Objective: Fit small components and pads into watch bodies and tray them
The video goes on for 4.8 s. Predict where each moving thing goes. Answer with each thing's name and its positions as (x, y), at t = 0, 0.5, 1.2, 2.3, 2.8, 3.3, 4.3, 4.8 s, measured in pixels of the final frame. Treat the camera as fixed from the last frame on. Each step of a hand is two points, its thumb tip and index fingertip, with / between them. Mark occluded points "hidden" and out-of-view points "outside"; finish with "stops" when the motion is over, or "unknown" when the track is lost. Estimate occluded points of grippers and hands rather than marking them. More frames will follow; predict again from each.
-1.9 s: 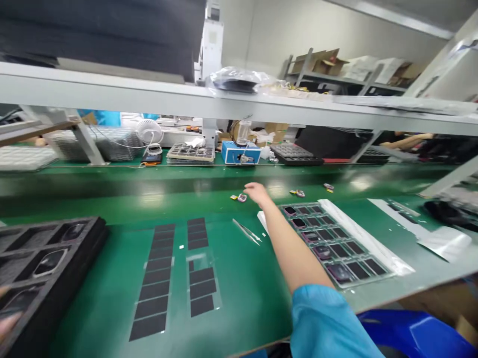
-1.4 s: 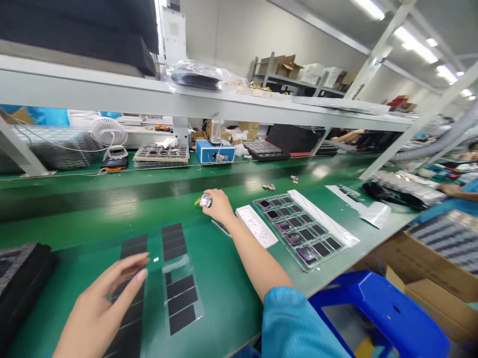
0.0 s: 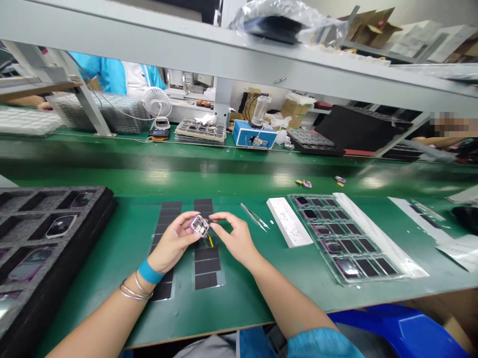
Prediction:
purple watch body with yellow battery: (199, 226) (199, 232) (197, 226) (199, 232) (196, 231) (196, 235) (190, 225) (200, 241)
left hand: (202, 234)/(199, 215) (202, 242)/(200, 222) (199, 230)/(197, 215) (202, 241)/(196, 214) (197, 237)/(193, 213) (196, 242)/(194, 219) (190, 228)/(185, 213) (199, 240)/(202, 226)
right hand: (212, 226)/(208, 221) (204, 235)/(204, 235) (267, 201)/(265, 203) (208, 231)/(206, 233) (208, 227)/(207, 222) (207, 232)/(206, 229) (201, 247)/(200, 232) (211, 230)/(210, 219)

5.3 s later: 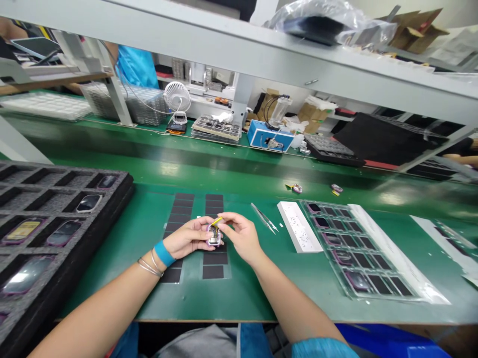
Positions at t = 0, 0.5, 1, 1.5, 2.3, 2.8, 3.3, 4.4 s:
purple watch body with yellow battery: (214, 236) (213, 236) (210, 237) (201, 221) (201, 222) (205, 229) (206, 233) (209, 230)
left hand: (214, 235)/(218, 224) (215, 235)/(219, 225) (218, 229)/(216, 227) (203, 214)/(203, 211) (206, 215)/(204, 213) (213, 221)/(210, 217) (216, 226)/(213, 223) (219, 234)/(219, 223)
right hand: (219, 224)/(217, 216) (219, 225)/(218, 217) (217, 226)/(214, 219) (210, 233)/(206, 233) (208, 232)/(207, 233) (214, 229)/(217, 231) (211, 232)/(215, 229) (217, 221)/(216, 222)

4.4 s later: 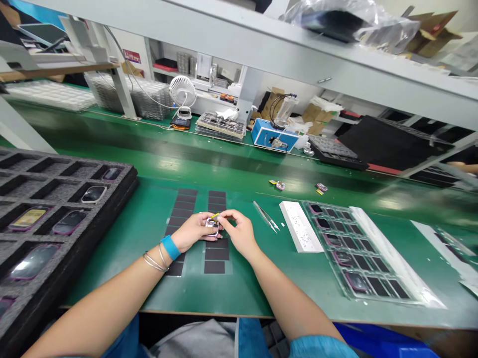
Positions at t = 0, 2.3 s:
right hand: (220, 217)/(219, 218) (207, 242)/(204, 214)

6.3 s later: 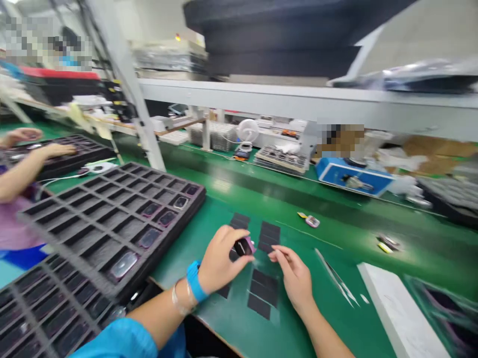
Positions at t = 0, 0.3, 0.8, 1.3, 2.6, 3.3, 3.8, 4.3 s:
purple watch body with yellow battery: (243, 248) (141, 219) (139, 223) (136, 227) stops
purple watch body with yellow battery: (312, 222) (312, 222) (312, 222) (298, 214) (257, 254) (260, 253) (259, 254) (255, 251)
left hand: (248, 255)/(246, 234) (151, 226)/(145, 215) unknown
right hand: (276, 251)/(271, 248) (274, 251)/(270, 250) (337, 206)/(331, 203) (296, 219)/(296, 204) (266, 262)/(266, 262) (338, 258)/(334, 258) (273, 258)/(273, 259) (270, 259)/(266, 259)

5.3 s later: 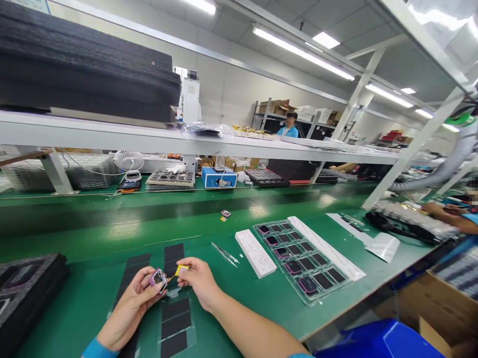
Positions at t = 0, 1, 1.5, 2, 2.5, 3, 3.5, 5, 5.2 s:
purple watch body with yellow battery: (158, 279) (163, 285) (163, 286) (162, 288) (168, 298) (165, 302) (164, 296) stops
left hand: (165, 283)/(156, 271) (168, 287)/(162, 275) (169, 290)/(164, 277) (168, 293)/(165, 277) (169, 297)/(175, 282) (172, 292)/(173, 289) (170, 288)/(171, 281) (172, 285)/(174, 279) (172, 285)/(175, 279)
right hand: (174, 272)/(177, 265) (174, 275)/(177, 265) (174, 275)/(176, 266) (175, 276)/(175, 265) (173, 281)/(169, 273) (176, 273)/(174, 262) (191, 304)/(186, 304) (168, 295)/(174, 290) (168, 293)/(173, 285)

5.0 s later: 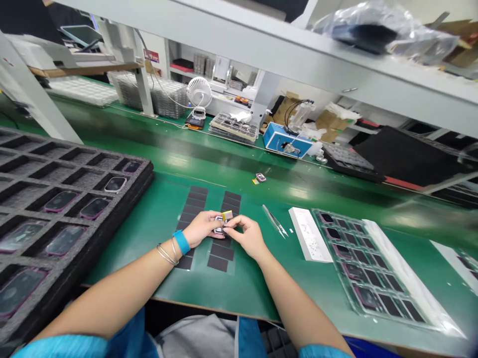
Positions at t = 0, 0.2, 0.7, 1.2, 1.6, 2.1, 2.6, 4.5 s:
purple watch body with yellow battery: (261, 178) (261, 178) (261, 178) (261, 178) (261, 178) (261, 178) (261, 178) (240, 171)
left hand: (230, 224)/(229, 220) (231, 224)/(230, 220) (228, 224)/(229, 221) (228, 226)/(231, 220) (230, 230)/(232, 223) (225, 221)/(229, 215) (229, 222)/(231, 213) (236, 172)/(242, 164)
right hand: (224, 230)/(229, 228) (224, 228)/(229, 224) (223, 229)/(226, 227) (231, 219)/(231, 219) (231, 221)/(229, 221) (226, 229)/(220, 226) (225, 226)/(227, 209) (284, 224)/(283, 232)

